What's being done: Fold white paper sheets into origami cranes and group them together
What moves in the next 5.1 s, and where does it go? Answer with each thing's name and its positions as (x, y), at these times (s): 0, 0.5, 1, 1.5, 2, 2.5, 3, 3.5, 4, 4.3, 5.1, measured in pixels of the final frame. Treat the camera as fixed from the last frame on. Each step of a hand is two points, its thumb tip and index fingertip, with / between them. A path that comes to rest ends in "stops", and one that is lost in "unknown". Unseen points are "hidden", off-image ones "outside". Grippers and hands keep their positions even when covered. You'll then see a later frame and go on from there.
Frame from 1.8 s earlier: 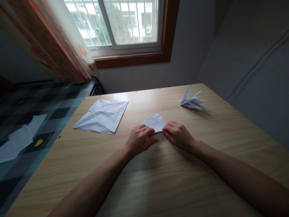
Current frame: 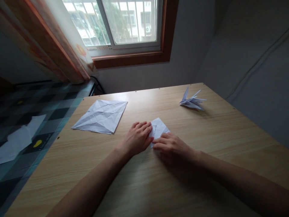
left hand: (152, 137)/(154, 130) (154, 145)/(155, 128) (155, 142)/(156, 129) (156, 146)/(155, 129) (156, 149)/(155, 129) (157, 149)/(155, 129) (157, 151)/(155, 123) (157, 151)/(155, 121) (157, 147)/(148, 140) (156, 145)/(147, 142) (151, 135)/(148, 139)
right hand: (160, 151)/(155, 150) (169, 132)/(160, 130) (164, 128)/(161, 127) (161, 142)/(159, 144) (164, 143)/(160, 144) (169, 134)/(162, 128) (162, 144)/(166, 145) (166, 144)/(166, 145) (167, 148)/(165, 139) (168, 149)/(164, 134) (163, 144)/(165, 143)

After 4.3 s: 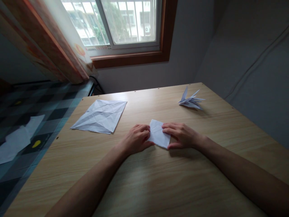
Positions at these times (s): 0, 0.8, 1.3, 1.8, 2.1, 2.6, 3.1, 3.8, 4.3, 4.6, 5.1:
white origami paper: (158, 134) (158, 129) (155, 127) (157, 129) (157, 128) (159, 129) (157, 124) (158, 125) (159, 126) (160, 127) (163, 126)
left hand: (155, 144)/(146, 141) (150, 135)/(147, 138) (153, 137)/(155, 136) (147, 145)/(156, 135) (151, 142)/(152, 138) (155, 137)/(152, 136) (152, 131)/(151, 114) (156, 140)/(157, 139) (156, 138)/(156, 137) (154, 138)/(157, 136) (153, 138)/(159, 136)
right hand: (167, 149)/(163, 134) (162, 143)/(164, 143) (154, 149)/(151, 137) (159, 144)/(155, 138) (161, 143)/(158, 140) (163, 140)/(167, 141) (166, 136)/(158, 135) (162, 136)/(156, 130) (165, 135)/(160, 134) (165, 137)/(165, 142) (163, 134)/(163, 139)

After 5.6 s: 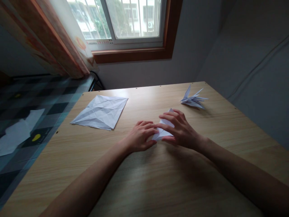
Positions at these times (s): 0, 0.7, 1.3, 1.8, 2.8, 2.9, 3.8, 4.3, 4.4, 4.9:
white origami paper: (164, 128) (166, 127) (168, 126) (163, 121) (161, 138) (161, 138) (158, 137) (159, 137) (159, 137) (159, 130)
left hand: (156, 142)/(159, 135) (156, 136)/(158, 135) (156, 138)/(159, 134) (156, 138)/(163, 134) (152, 131)/(159, 129) (152, 130)/(158, 129) (161, 148)/(153, 142) (162, 162)/(155, 141) (162, 161)/(156, 140) (161, 153)/(156, 130)
right hand: (162, 137)/(157, 126) (173, 133)/(174, 133) (175, 126)/(180, 129) (168, 124)/(166, 108) (162, 121)/(163, 125) (162, 123)/(161, 124) (161, 143)/(162, 140) (159, 153)/(162, 136) (158, 153)/(162, 135) (158, 148)/(162, 124)

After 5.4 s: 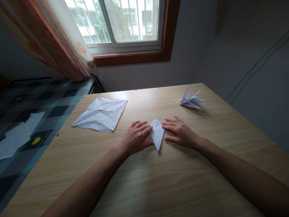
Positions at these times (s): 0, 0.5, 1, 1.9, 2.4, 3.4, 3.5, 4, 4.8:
left hand: (155, 144)/(153, 130) (153, 141)/(152, 135) (148, 130)/(150, 127) (154, 137)/(149, 129) (151, 133)/(149, 132) (146, 124)/(149, 124) (147, 127)/(150, 127) (153, 133)/(152, 132) (150, 131)/(151, 133)
right hand: (165, 139)/(160, 128) (165, 132)/(164, 134) (164, 129)/(163, 126) (164, 130)/(164, 130) (164, 132)/(163, 129) (169, 126)/(165, 129) (167, 128)/(164, 132) (164, 129)/(165, 127) (168, 129)/(164, 131)

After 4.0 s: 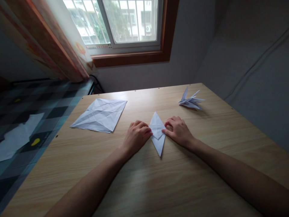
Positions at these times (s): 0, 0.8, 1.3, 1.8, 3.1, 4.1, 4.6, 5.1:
white origami paper: (157, 133) (157, 133) (157, 131) (156, 125) (157, 131) (159, 131) (161, 135) (159, 135)
left hand: (152, 133)/(151, 133) (149, 131)/(151, 133) (161, 146)/(153, 137) (157, 145)/(159, 141) (155, 138)/(158, 136) (156, 141)/(159, 135) (157, 141)/(159, 140) (155, 139)/(156, 128)
right hand: (163, 130)/(165, 128) (167, 129)/(163, 131) (163, 132)/(163, 130) (162, 136)/(161, 132) (163, 133)/(160, 128) (161, 132)/(159, 131) (162, 134)/(162, 127) (163, 134)/(161, 133)

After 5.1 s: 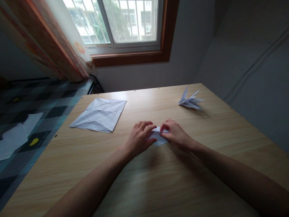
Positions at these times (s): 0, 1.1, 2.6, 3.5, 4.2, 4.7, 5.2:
white origami paper: (159, 135) (156, 132) (158, 131) (156, 134) (157, 135) (155, 129) (155, 131)
left hand: (155, 139)/(156, 128) (151, 133)/(152, 132) (154, 137)/(156, 135) (155, 137)/(155, 135) (154, 135)/(147, 129) (154, 129)/(152, 129) (154, 129)/(153, 131)
right hand: (162, 134)/(161, 133) (161, 135)/(159, 138) (160, 134)/(156, 125) (160, 135)/(158, 136) (160, 134)/(156, 127) (156, 127)/(159, 126) (156, 128)/(159, 130)

